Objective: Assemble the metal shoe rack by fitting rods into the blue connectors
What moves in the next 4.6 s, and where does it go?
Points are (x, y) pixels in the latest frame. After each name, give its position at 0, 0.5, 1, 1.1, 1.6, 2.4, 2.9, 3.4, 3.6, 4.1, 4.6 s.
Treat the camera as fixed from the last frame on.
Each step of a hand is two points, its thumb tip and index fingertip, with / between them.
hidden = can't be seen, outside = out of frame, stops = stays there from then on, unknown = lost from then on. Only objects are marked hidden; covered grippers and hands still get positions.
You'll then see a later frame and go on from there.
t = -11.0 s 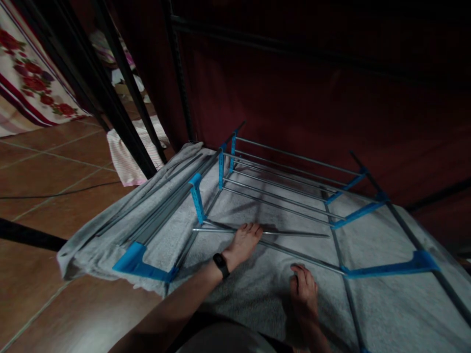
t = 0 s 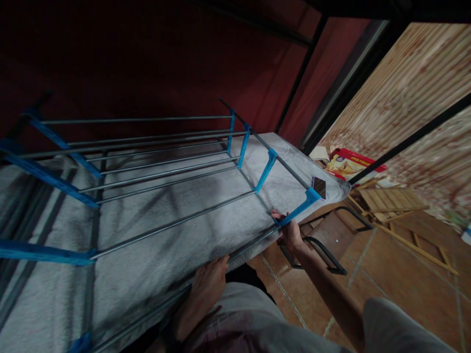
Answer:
long silver metal rod: (206, 275) (206, 280) (206, 285) (207, 282) (211, 281) (210, 278) (212, 276) (214, 272) stops
left hand: (223, 267)/(230, 259) (227, 272)/(232, 269) (202, 285)/(203, 271) (185, 301)/(191, 286) outside (65, 346)/outside outside (44, 349)/(64, 343) (46, 347)/(68, 338) (51, 346)/(71, 334) (55, 347)/(74, 335)

